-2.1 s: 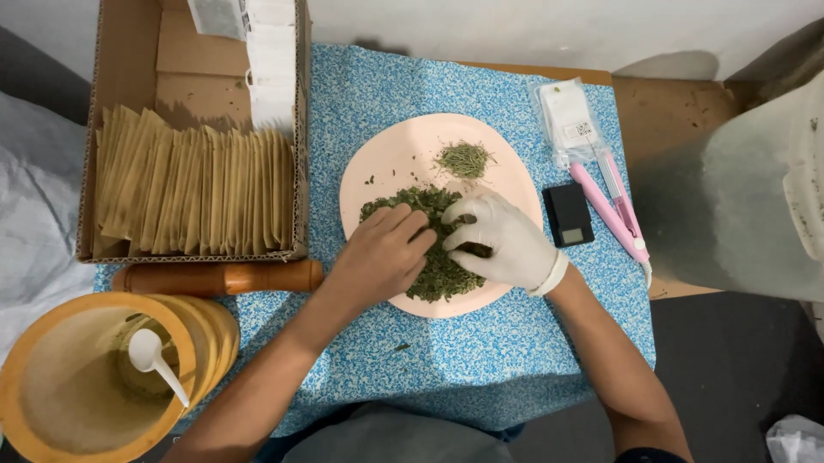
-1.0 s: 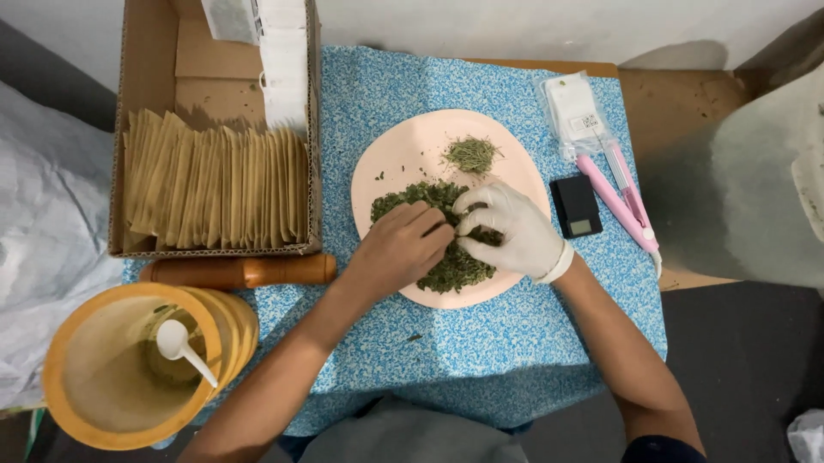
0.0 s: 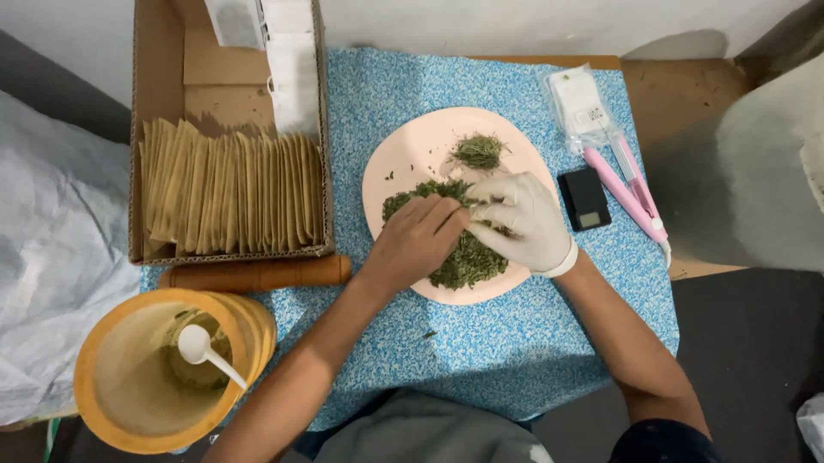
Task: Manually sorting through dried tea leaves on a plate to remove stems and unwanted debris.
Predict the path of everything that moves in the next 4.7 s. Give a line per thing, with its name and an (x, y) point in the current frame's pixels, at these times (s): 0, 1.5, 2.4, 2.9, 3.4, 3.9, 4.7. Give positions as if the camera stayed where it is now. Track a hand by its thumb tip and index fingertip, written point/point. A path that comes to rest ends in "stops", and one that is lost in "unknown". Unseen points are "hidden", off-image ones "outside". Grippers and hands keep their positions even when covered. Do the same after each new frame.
right hand: (468, 222)/(470, 218) (487, 184)/(479, 178) (464, 237)/(461, 231) (469, 233)/(473, 231) (471, 229)/(474, 223) (461, 240)/(463, 232) (469, 228)/(469, 222)

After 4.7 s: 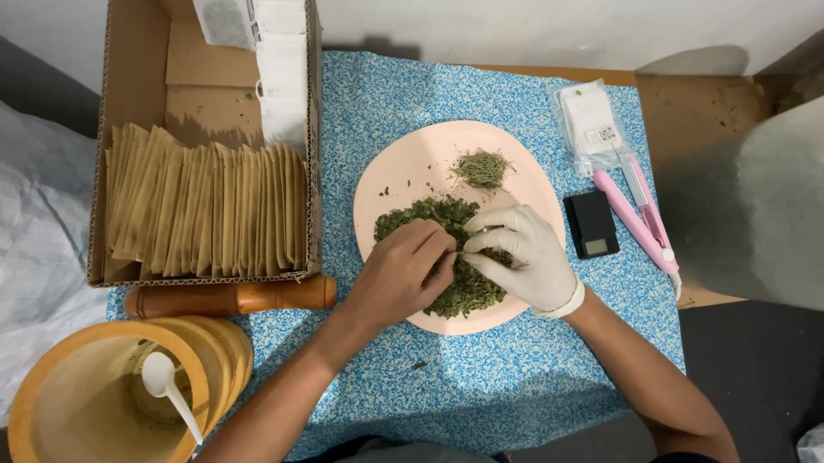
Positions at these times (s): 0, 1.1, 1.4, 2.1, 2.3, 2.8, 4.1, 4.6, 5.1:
left hand: (458, 252)/(453, 258) (451, 257)/(450, 260) (448, 258)/(448, 262) (448, 266)/(448, 268) (450, 267)/(449, 269) (456, 264)/(449, 266) (450, 251)/(451, 239) (440, 239)/(449, 225) (453, 257)/(450, 252)
right hand: (465, 253)/(465, 247) (499, 183)/(512, 180) (473, 237)/(480, 235) (461, 272)/(468, 264) (453, 278)/(466, 264) (458, 271)/(468, 256) (462, 267)/(466, 265) (461, 249)/(456, 237) (459, 250)/(460, 244)

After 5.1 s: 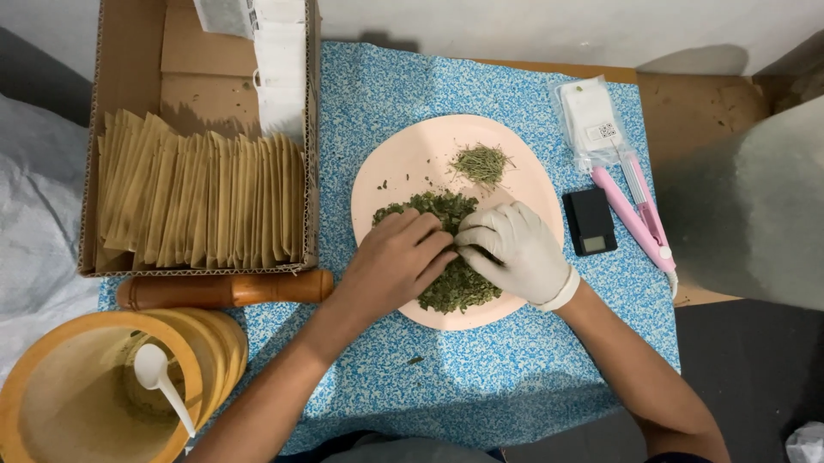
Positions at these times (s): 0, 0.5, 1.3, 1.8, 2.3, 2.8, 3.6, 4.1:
left hand: (451, 252)/(449, 247) (445, 247)/(442, 251) (452, 245)/(449, 253) (448, 243)/(445, 245) (438, 236)/(448, 231) (417, 230)/(432, 221) (443, 241)/(446, 234) (439, 236)/(440, 236)
right hand: (458, 245)/(458, 240) (460, 245)/(461, 241) (461, 252)/(461, 238) (475, 218)/(476, 222) (507, 163)/(506, 157) (466, 224)/(465, 217) (455, 237)/(456, 231) (459, 235)/(461, 235)

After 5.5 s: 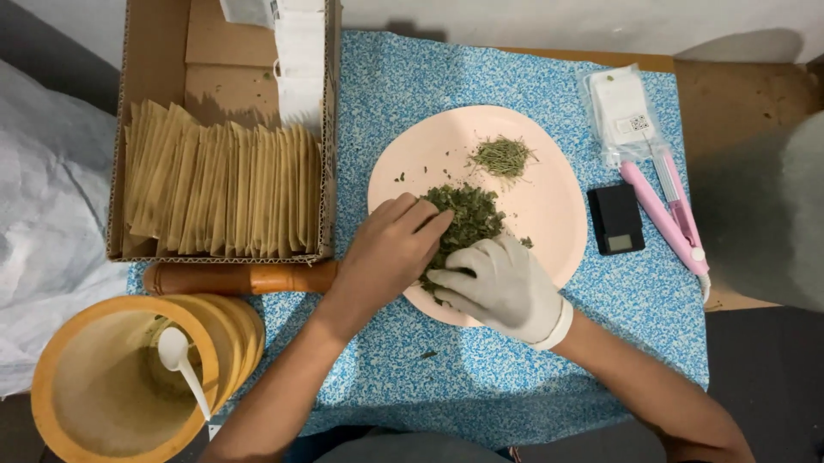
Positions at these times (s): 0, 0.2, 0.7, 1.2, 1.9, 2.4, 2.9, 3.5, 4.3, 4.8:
left hand: (438, 228)/(450, 221) (433, 220)/(452, 204) (458, 241)/(469, 233) (464, 244)/(463, 246) (471, 242)/(465, 244) (459, 231)/(452, 240) (445, 225)/(451, 217) (434, 229)/(442, 215) (453, 239)/(440, 242) (455, 241)/(458, 240)
right hand: (431, 288)/(437, 275) (424, 289)/(429, 279) (450, 269)/(454, 261) (472, 242)/(472, 238) (468, 250)/(471, 237) (486, 228)/(483, 223) (530, 160)/(534, 149) (488, 225)/(483, 218) (478, 231)/(478, 222) (469, 241)/(472, 235)

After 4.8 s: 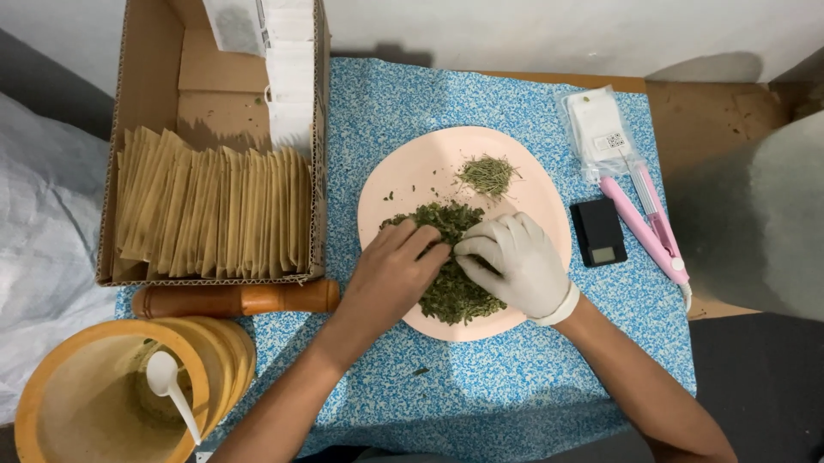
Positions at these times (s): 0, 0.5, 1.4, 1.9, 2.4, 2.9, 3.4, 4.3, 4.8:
left hand: (442, 257)/(445, 255) (434, 245)/(438, 244) (444, 252)/(444, 253) (443, 249)/(442, 247) (449, 255)/(452, 248) (452, 258)/(456, 252) (452, 261)/(456, 256) (472, 280)/(470, 272) (479, 291)/(462, 274)
right hand: (457, 256)/(460, 250) (467, 241)/(465, 234) (461, 258)/(457, 252) (495, 204)/(494, 202) (525, 200)/(523, 196) (500, 294)/(487, 286) (497, 294)/(486, 287) (474, 277)/(470, 267) (473, 265)/(470, 248)

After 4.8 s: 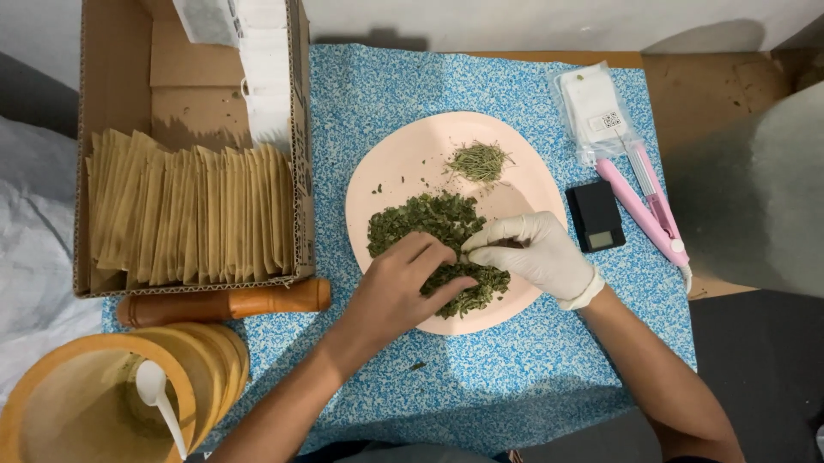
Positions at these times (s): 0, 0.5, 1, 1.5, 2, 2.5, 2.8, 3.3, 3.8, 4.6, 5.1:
small tea stem with leaves: (462, 257) (463, 251) (460, 255) (467, 255) (459, 263) (466, 263) (466, 263) (474, 260) (456, 255) (497, 164) hidden
left hand: (473, 283)/(456, 266) (459, 258)/(461, 254) (457, 262)/(457, 261) (462, 266)/(468, 256) (461, 267)/(458, 267) (465, 271)/(465, 264) (464, 267)/(470, 267) (447, 258)/(454, 263) (451, 259)/(456, 258) (439, 243)/(442, 232) (437, 249)/(440, 244)
right hand: (467, 256)/(463, 239) (467, 256)/(467, 250) (467, 258)/(465, 241) (467, 264)/(461, 247) (464, 262)/(460, 246) (467, 258)/(464, 242) (467, 264)/(464, 246) (479, 264)/(467, 254) (467, 259)/(459, 253) (497, 163)/(502, 160) (492, 228)/(501, 223)

